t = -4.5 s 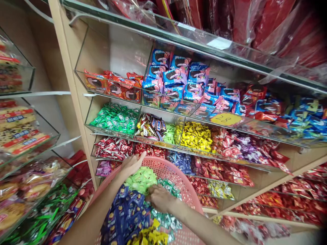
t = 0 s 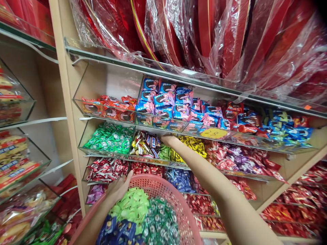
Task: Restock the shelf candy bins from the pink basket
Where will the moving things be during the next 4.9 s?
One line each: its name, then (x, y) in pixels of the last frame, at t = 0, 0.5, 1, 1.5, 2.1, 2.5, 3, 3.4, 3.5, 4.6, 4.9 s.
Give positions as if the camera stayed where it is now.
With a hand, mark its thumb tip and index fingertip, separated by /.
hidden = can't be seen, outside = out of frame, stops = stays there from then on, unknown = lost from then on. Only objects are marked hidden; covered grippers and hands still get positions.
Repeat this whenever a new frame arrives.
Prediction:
pink plastic basket of candies: (139, 221) (140, 224) (140, 229) (140, 232) (140, 232) (140, 236) (142, 233) (142, 233) (142, 232) stops
light green wrapped candy: hidden hidden hidden hidden (149, 163) (138, 193) hidden hidden hidden hidden hidden
left hand: (132, 173)/(128, 183) (134, 172)/(131, 181) (134, 173)/(131, 181) (133, 173)/(129, 183) (136, 173)/(132, 183) (137, 173)/(134, 183) stops
right hand: (160, 142)/(160, 141) (171, 145)/(165, 146) (159, 152)/(162, 149) (164, 150)/(163, 149) (156, 162)/(154, 166) (141, 190)/(142, 198) (136, 188)/(139, 194) (137, 187)/(141, 193) (137, 186)/(142, 192) (169, 155)/(169, 159) (170, 153)/(170, 157)

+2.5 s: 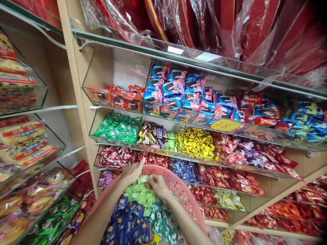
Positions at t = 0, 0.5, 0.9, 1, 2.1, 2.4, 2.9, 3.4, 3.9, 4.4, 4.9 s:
pink plastic basket of candies: (146, 216) (148, 213) (148, 213) (148, 213) (149, 211) (150, 212) (150, 216) (150, 219) (150, 221) (152, 221) (149, 217)
light green wrapped candy: hidden hidden hidden hidden hidden hidden (152, 162) (144, 184) hidden hidden hidden
right hand: (147, 177)/(148, 184) (142, 175)/(145, 180) (143, 174)/(147, 179) (144, 173)/(148, 179) (175, 145)/(175, 149) (177, 144)/(176, 147) (160, 160)/(158, 161) (147, 183)/(148, 183) (137, 185)/(135, 186) (141, 179)/(139, 177) (147, 173)/(146, 178)

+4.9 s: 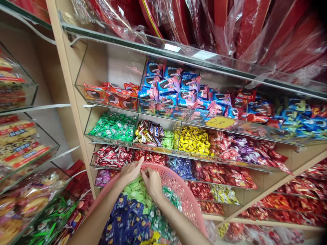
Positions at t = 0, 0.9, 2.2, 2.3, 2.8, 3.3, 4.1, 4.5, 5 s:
pink plastic basket of candies: (146, 214) (156, 214) (153, 213) (153, 213) (151, 217) (153, 217) (151, 213) (150, 209) (153, 211)
left hand: (143, 160)/(140, 169) (157, 162)/(151, 171) (168, 143)/(168, 143) (169, 140)/(168, 142) (174, 136)/(172, 137) (161, 178)/(158, 181) (159, 184)/(157, 185) (171, 136)/(168, 137) (172, 135)/(171, 135)
right hand: (143, 171)/(143, 176) (173, 170)/(172, 172) (174, 170)/(174, 172) (175, 171)/(174, 173) (173, 170)/(173, 172) (172, 170)/(172, 171) (170, 168)/(170, 170) (170, 168)/(170, 170) (174, 170)/(174, 172)

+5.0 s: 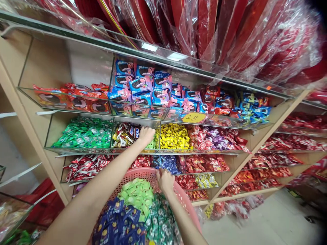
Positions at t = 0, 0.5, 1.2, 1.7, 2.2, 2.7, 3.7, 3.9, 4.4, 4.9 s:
left hand: (153, 136)/(152, 135) (155, 131)/(154, 132) (145, 169)/(145, 173) (140, 179)/(139, 182) (145, 183)/(142, 187) (143, 181)/(142, 185) (147, 169)/(146, 170) (148, 168)/(146, 171) (147, 170)/(145, 171) (144, 171)/(143, 171)
right hand: (158, 170)/(159, 172) (158, 171)/(159, 173) (157, 169)/(158, 171) (156, 170)/(158, 171) (157, 170)/(158, 171) (157, 170)/(157, 172) (154, 169)/(154, 171) (154, 171)/(154, 169) (163, 162)/(163, 167) (149, 135)/(148, 137)

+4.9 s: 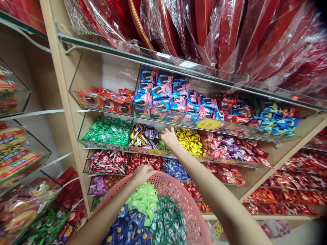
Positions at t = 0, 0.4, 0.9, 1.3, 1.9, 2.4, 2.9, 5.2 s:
pink plastic basket of candies: (148, 220) (145, 218) (145, 217) (145, 220) (146, 223) (146, 224) (146, 222) (138, 213)
light green wrapped candy: hidden hidden hidden (158, 161) (152, 198) (150, 199) hidden hidden
left hand: (156, 171)/(154, 171) (152, 169)/(151, 169) (153, 168)/(151, 169) (152, 168)/(151, 168) (154, 169)/(152, 169) (153, 169)/(151, 169) (153, 169)/(151, 169) (143, 167)/(141, 167)
right hand: (164, 137)/(162, 139) (163, 137)/(162, 140) (166, 136)/(165, 139) (163, 164)/(164, 166) (156, 201)/(156, 197) (154, 202)/(154, 198) (156, 197)/(155, 195) (161, 133)/(161, 131)

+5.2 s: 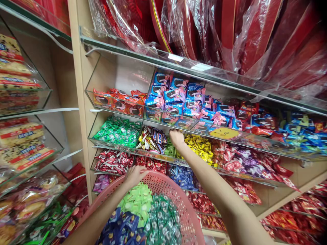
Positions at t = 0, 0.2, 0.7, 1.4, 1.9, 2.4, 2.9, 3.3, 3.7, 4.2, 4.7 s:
pink plastic basket of candies: (141, 220) (141, 221) (143, 228) (142, 229) (143, 227) (151, 225) (160, 225) (163, 226) (166, 225) (167, 217) (171, 221)
left hand: (149, 171)/(147, 170) (150, 171)/(148, 171) (153, 172)/(151, 172) (152, 172)/(150, 172) (153, 173)/(151, 172) (161, 174)/(160, 176) (171, 187)/(174, 181) (172, 151)/(170, 152) (171, 151)/(169, 152) (168, 147)/(166, 151) (181, 148)/(182, 150)
right hand: (170, 137)/(169, 135) (172, 138)/(171, 139) (154, 188)/(157, 192) (152, 187)/(153, 191) (152, 183)/(152, 193) (165, 171)/(165, 173) (174, 174)/(174, 180) (181, 173)/(181, 182) (184, 175)/(184, 183) (181, 171)/(183, 179) (185, 171)/(185, 179)

